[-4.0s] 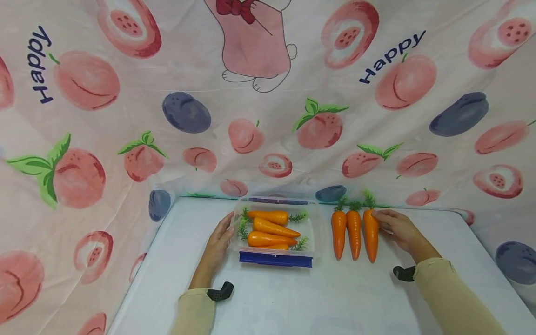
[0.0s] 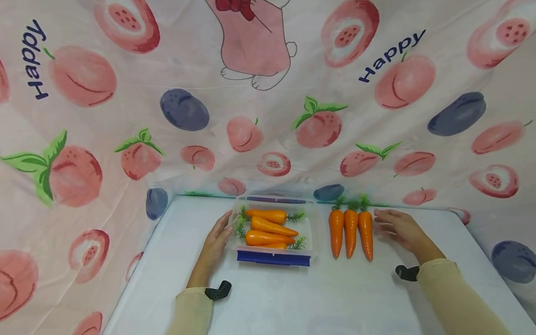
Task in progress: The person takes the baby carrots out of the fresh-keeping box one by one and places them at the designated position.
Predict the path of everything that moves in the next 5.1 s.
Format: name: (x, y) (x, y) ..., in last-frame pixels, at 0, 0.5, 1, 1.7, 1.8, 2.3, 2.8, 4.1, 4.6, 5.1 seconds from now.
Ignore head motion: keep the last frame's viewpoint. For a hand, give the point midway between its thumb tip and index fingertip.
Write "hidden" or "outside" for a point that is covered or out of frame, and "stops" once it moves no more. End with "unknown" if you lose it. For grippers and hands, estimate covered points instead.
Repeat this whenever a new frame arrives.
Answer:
right hand: (375, 212) (361, 204) (338, 203) (305, 205) (301, 205) (282, 211) (272, 222) (271, 238) stops

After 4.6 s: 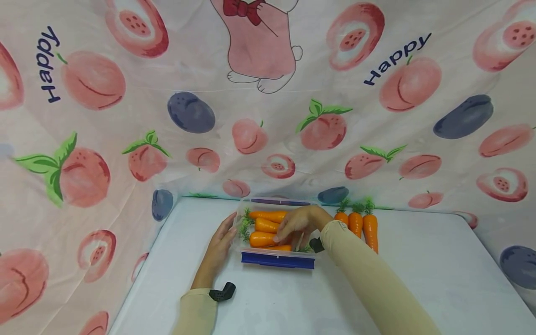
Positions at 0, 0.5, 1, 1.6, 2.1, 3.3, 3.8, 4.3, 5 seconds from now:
orange toy carrot with green leaves: (276, 248) (276, 248) (275, 247) (273, 246) (269, 243) (276, 230) (284, 223) (295, 216) (310, 207)
right hand: (277, 241) (278, 240) (278, 241) (278, 243) (279, 239) (286, 224) (294, 216) (308, 209) (325, 200)

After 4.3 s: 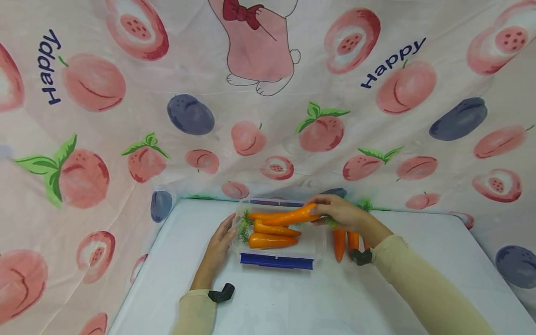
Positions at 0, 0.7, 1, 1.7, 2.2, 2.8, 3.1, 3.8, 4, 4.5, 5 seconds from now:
orange toy carrot with green leaves: (294, 217) (308, 208) (313, 206) (327, 200) (336, 202) (348, 202) (353, 206) (368, 210) (372, 210) (381, 213) (388, 219)
right hand: (307, 210) (324, 201) (328, 199) (341, 194) (349, 193) (362, 191) (366, 193) (382, 196) (385, 197) (392, 199) (397, 202)

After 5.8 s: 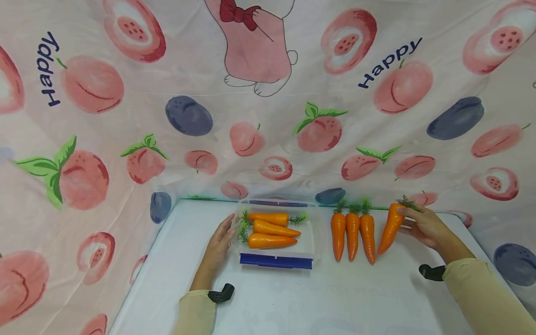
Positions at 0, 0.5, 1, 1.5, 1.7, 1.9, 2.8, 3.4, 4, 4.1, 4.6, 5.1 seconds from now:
orange toy carrot with green leaves: (391, 226) (391, 231) (390, 233) (388, 234) (386, 235) (384, 235) (381, 242) (381, 241) stops
right hand: (396, 206) (395, 207) (389, 213) (386, 214) (385, 215) (385, 215) (384, 220) (384, 220) unknown

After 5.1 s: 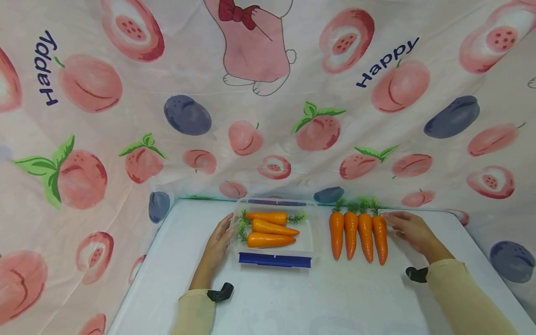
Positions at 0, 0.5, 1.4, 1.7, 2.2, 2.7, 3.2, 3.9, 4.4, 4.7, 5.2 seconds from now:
right hand: (387, 214) (381, 208) (355, 205) (344, 203) (329, 202) (311, 202) (294, 207) (274, 214) (266, 220) (262, 224) (259, 229)

